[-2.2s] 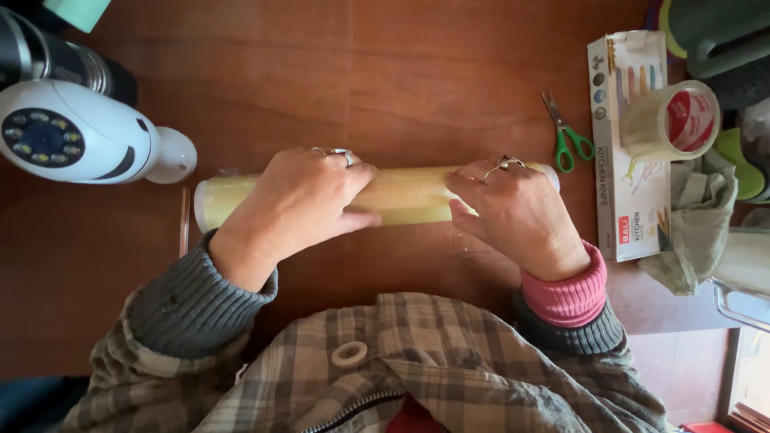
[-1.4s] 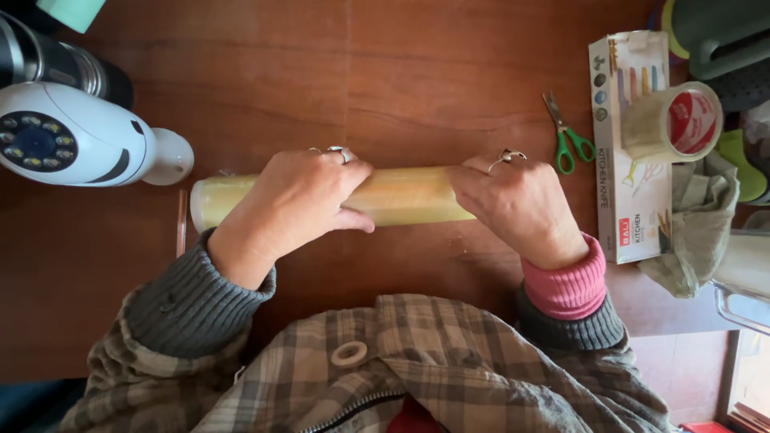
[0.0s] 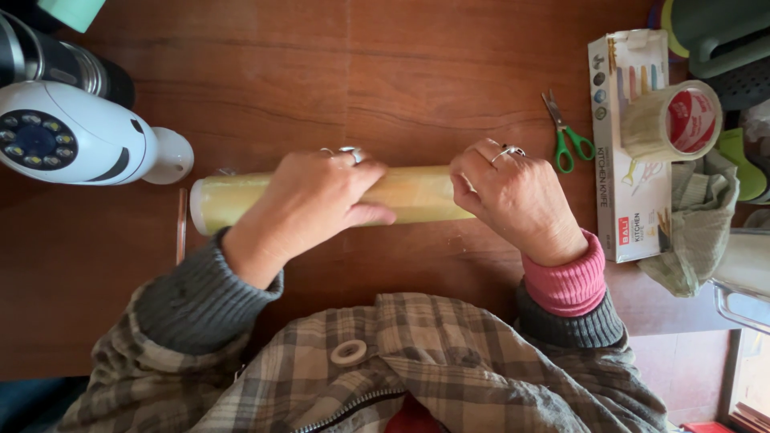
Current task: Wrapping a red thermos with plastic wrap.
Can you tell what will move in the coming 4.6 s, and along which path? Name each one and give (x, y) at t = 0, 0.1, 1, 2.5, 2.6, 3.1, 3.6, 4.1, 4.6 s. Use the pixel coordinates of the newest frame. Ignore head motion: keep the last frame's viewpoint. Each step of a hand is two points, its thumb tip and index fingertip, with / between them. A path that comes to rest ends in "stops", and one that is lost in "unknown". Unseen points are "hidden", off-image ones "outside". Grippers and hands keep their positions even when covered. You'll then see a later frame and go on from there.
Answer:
left hand: (383, 216)/(371, 181) (389, 201)/(381, 179) (411, 165)/(408, 167) (414, 165)/(405, 171) (417, 168)/(406, 167) (423, 177)/(412, 175) (419, 179)/(411, 176) (419, 174)/(407, 174) (375, 184)/(364, 180)
right hand: (457, 170)/(473, 176) (458, 169)/(473, 177) (478, 193)/(488, 160) (512, 193)/(509, 166) (508, 186)/(511, 175) (469, 202)/(457, 122) (476, 200)/(460, 138) (518, 182)/(514, 175) (533, 176)/(523, 173)

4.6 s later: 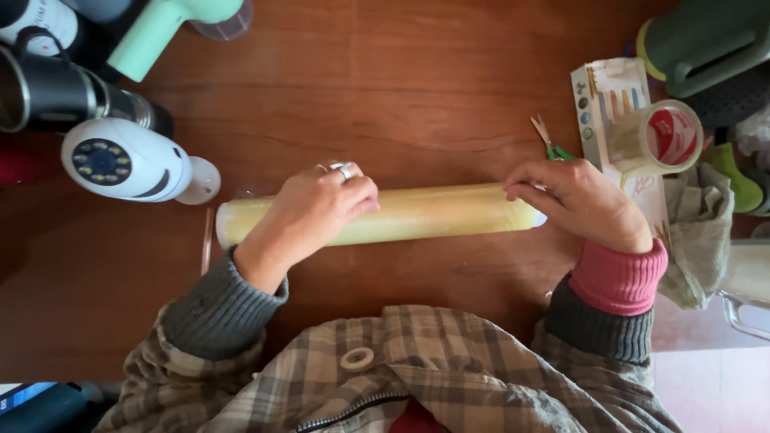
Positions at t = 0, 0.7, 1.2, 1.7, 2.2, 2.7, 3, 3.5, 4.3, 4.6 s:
roll of plastic wrap: (381, 215) (381, 215) (381, 212) (382, 210) (380, 207) (380, 208) (380, 209) (380, 209) (388, 198) (395, 195)
left hand: (373, 203)/(362, 200) (351, 203)/(339, 203) (312, 197)/(311, 197) (289, 190)/(299, 180) (256, 178)/(258, 179) (256, 200)/(237, 151) (255, 204)/(241, 182) (239, 188)/(234, 193) (247, 197)/(236, 191) (249, 203)/(244, 198)
right hand: (522, 192)/(512, 189) (523, 193)/(516, 189) (526, 193)/(523, 191) (531, 190)/(525, 190) (530, 188)/(525, 186) (530, 190)/(525, 189) (531, 190)/(527, 190) (531, 193)/(526, 190) (537, 207)/(528, 201) (548, 218)/(541, 215)

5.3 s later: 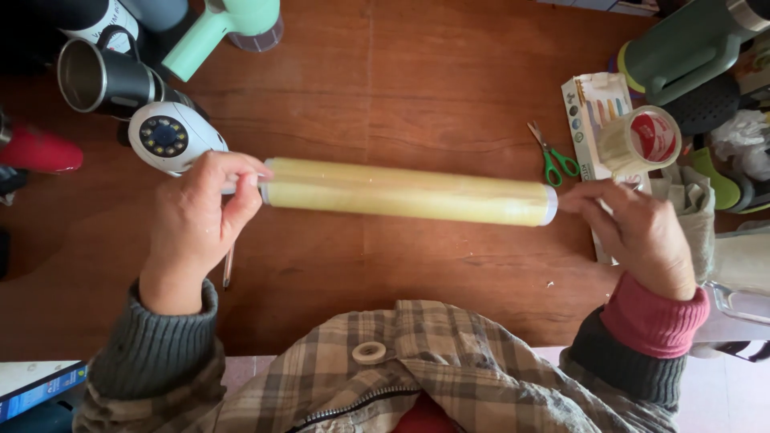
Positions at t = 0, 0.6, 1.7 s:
roll of plastic wrap: (409, 192) (410, 172) (402, 142)
left hand: (256, 178)/(254, 169) (261, 242)/(237, 249) (281, 144)/(284, 161)
right hand: (578, 206)/(573, 197) (581, 258)/(576, 249) (546, 169)/(540, 165)

